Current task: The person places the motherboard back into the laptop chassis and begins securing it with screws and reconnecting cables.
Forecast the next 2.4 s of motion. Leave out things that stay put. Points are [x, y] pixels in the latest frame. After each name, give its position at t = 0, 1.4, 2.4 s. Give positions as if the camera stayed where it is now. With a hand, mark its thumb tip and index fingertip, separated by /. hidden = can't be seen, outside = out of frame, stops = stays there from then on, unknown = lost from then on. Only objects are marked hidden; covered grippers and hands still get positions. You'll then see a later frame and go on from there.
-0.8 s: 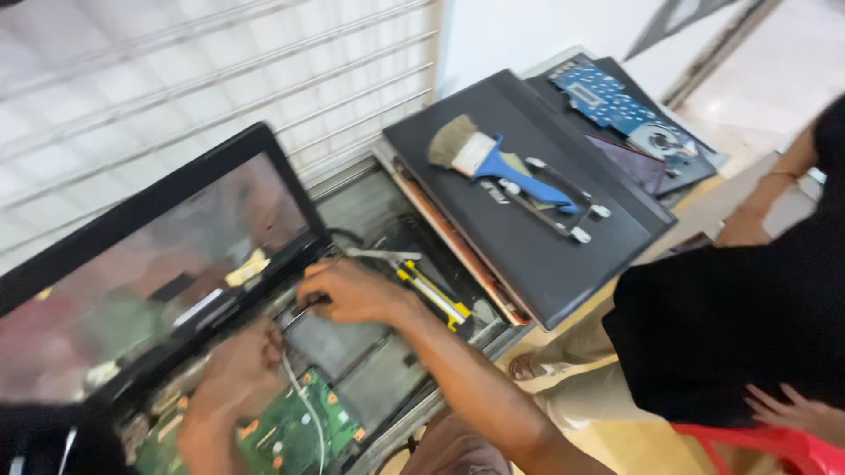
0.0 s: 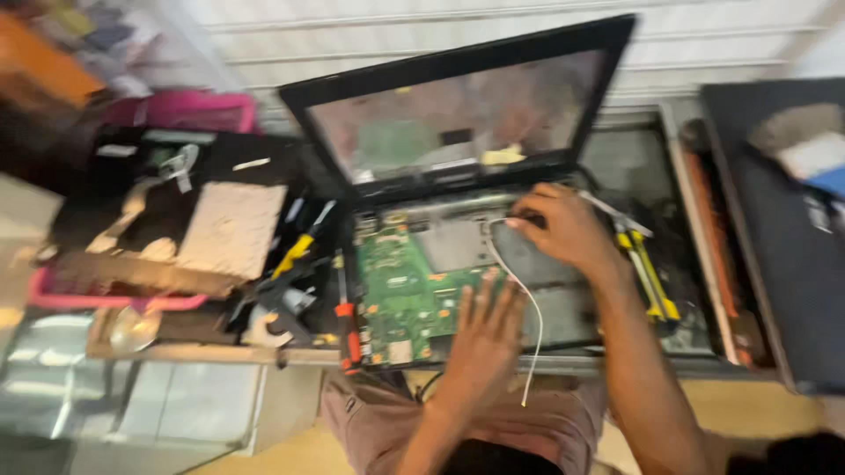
thin white cable: [531, 301] [507, 308] [507, 307]
left hand: [515, 336]/[523, 293] [473, 280]/[480, 258] [485, 273]/[482, 256]
right hand: [511, 224]/[514, 216] [491, 253]/[494, 250] [505, 309]/[499, 299]

